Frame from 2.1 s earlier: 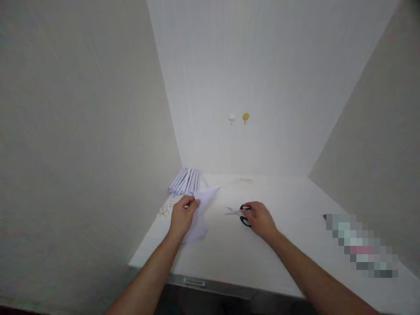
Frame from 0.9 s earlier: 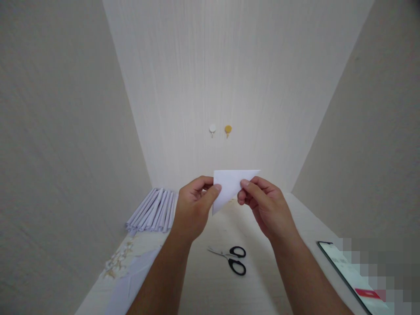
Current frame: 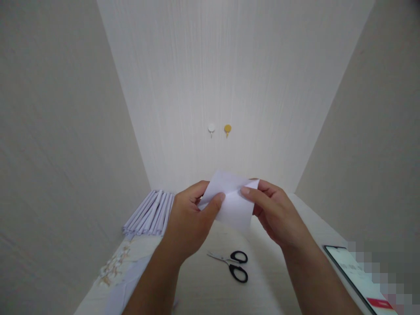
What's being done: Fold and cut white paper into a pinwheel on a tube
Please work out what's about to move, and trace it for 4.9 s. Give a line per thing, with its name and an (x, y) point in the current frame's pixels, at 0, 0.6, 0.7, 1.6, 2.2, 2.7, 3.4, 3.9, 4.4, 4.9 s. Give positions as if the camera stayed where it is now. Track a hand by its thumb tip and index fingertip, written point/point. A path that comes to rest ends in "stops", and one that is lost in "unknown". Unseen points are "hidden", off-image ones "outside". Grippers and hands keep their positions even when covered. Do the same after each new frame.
white square of paper: (231, 197) (231, 191) (232, 191) (249, 187) (219, 211) (220, 208) (225, 206) (227, 210) (223, 213) (225, 221)
left hand: (224, 196)/(225, 195) (223, 192)/(219, 203) (225, 192)/(219, 206) (230, 194)/(222, 187) (211, 184)/(206, 184) (219, 191)/(215, 191) (222, 195)/(219, 197) (225, 197)/(232, 205) (221, 195)/(223, 202) (230, 210)/(234, 212)
right hand: (243, 187)/(239, 191) (234, 195)/(239, 188) (231, 195)/(238, 193) (250, 193)/(269, 173) (248, 223)/(242, 221) (238, 220)/(233, 223) (234, 213)/(235, 217) (234, 206)/(237, 215) (233, 213)/(236, 219) (232, 212)/(235, 220)

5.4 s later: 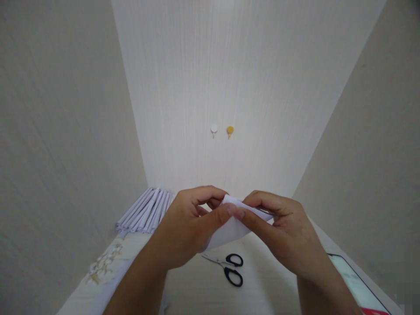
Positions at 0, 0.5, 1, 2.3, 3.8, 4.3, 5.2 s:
white square of paper: (231, 222) (230, 223) (230, 215) (238, 200) (235, 193) (237, 198) (237, 207)
left hand: (234, 206)/(235, 209) (236, 204)/(233, 211) (229, 200)/(227, 208) (227, 195)/(225, 201) (222, 189)/(219, 199) (225, 192)/(222, 201) (227, 197)/(225, 203)
right hand: (235, 209)/(239, 221) (235, 210)/(239, 222) (238, 210)/(244, 189) (234, 214)/(222, 208) (242, 197)/(240, 206) (247, 192)/(246, 203) (260, 185)/(257, 191)

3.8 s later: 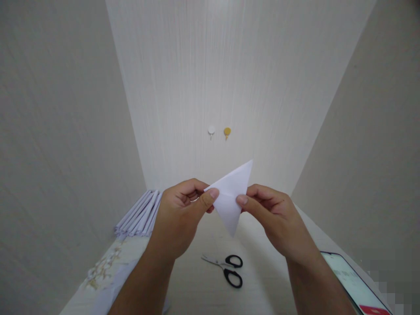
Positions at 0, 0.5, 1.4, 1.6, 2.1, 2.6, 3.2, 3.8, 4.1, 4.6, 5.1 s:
white square of paper: (230, 193) (233, 197) (233, 206) (232, 209) (229, 215) (228, 200) (224, 188) (227, 192) (226, 195) (229, 191) (223, 204)
left hand: (218, 189)/(215, 199) (220, 192)/(218, 202) (223, 197)/(221, 203) (221, 196)/(220, 202) (221, 197)/(217, 205) (216, 189)/(214, 196) (209, 186)/(207, 191) (213, 187)/(210, 195) (214, 187)/(212, 196) (218, 188)/(216, 194) (212, 200)/(210, 206)
right hand: (237, 197)/(236, 205) (242, 192)/(242, 203) (255, 184)/(253, 190) (254, 185)/(254, 192) (258, 185)/(254, 197) (233, 210)/(225, 208) (220, 224)/(221, 237) (227, 208)/(224, 219) (234, 201)/(234, 210) (239, 195)/(239, 203) (240, 201)/(238, 207)

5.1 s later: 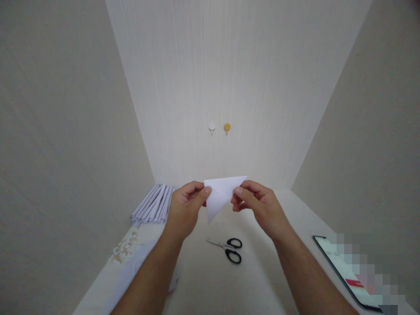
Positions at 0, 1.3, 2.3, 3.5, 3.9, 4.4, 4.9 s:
white square of paper: (221, 192) (226, 219) (228, 223) (227, 233) (225, 229) (225, 225) (222, 235)
left hand: (212, 190)/(211, 195) (225, 230)/(221, 237) (221, 223)/(222, 230) (227, 233)/(224, 230) (221, 229)/(222, 227) (223, 229)/(223, 231) (218, 224)/(218, 224)
right hand: (235, 190)/(234, 196) (233, 219)/(237, 224) (231, 226)/(236, 229) (230, 223)/(230, 227) (226, 230)/(228, 225) (227, 232)/(227, 227) (228, 231)/(225, 223)

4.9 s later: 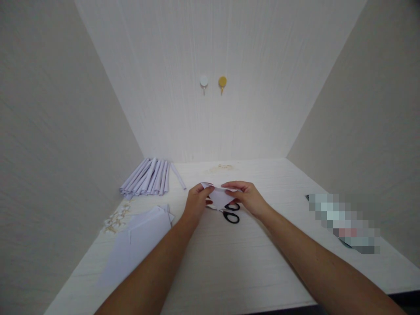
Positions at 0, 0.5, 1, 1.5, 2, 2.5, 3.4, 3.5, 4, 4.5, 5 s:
white square of paper: (219, 197) (219, 195) (219, 194) (220, 194) (223, 200) (223, 194) (223, 190) (225, 192) (226, 192) (226, 190) (223, 191)
left hand: (215, 187)/(214, 188) (210, 184)/(212, 186) (211, 183)/(212, 185) (211, 183)/(212, 185) (216, 186)/(216, 189) (212, 187)/(214, 184) (220, 190)/(218, 193) (220, 190)/(219, 195) (221, 193)/(219, 198) (220, 191)/(221, 188) (215, 190)/(216, 185)
right hand: (225, 192)/(222, 186) (226, 195)/(220, 189) (227, 193)/(221, 188) (227, 188)/(222, 188) (223, 194)/(224, 195) (226, 188)/(227, 193) (223, 194)/(222, 192) (223, 193)/(221, 191) (226, 191)/(226, 189) (228, 190)/(228, 185) (229, 188)/(230, 184)

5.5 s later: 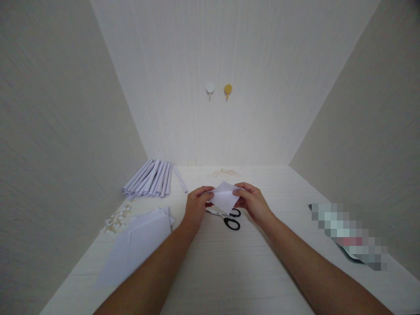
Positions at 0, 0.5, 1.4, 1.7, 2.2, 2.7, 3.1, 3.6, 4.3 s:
white square of paper: (224, 196) (224, 194) (226, 199) (211, 187) (194, 185) (162, 213) (155, 183) (190, 97) (195, 105)
black-handled scissors: (227, 218) (227, 218) (227, 218) (227, 218) (224, 221) (224, 232) (238, 209) hidden (260, 87)
left hand: (214, 194)/(215, 190) (212, 192)/(211, 188) (219, 199)/(221, 199) (209, 188)/(209, 192) (194, 187)/(194, 190) (154, 215)/(161, 211) (143, 193)/(149, 183) (176, 93)/(167, 96) (183, 106)/(176, 106)
right hand: (233, 193)/(234, 189) (233, 192)/(234, 189) (233, 191)/(231, 186) (228, 204)/(229, 204) (227, 217)/(230, 212) (224, 218)/(226, 209) (227, 202)/(229, 202) (241, 136)/(245, 152) (227, 169)/(236, 167)

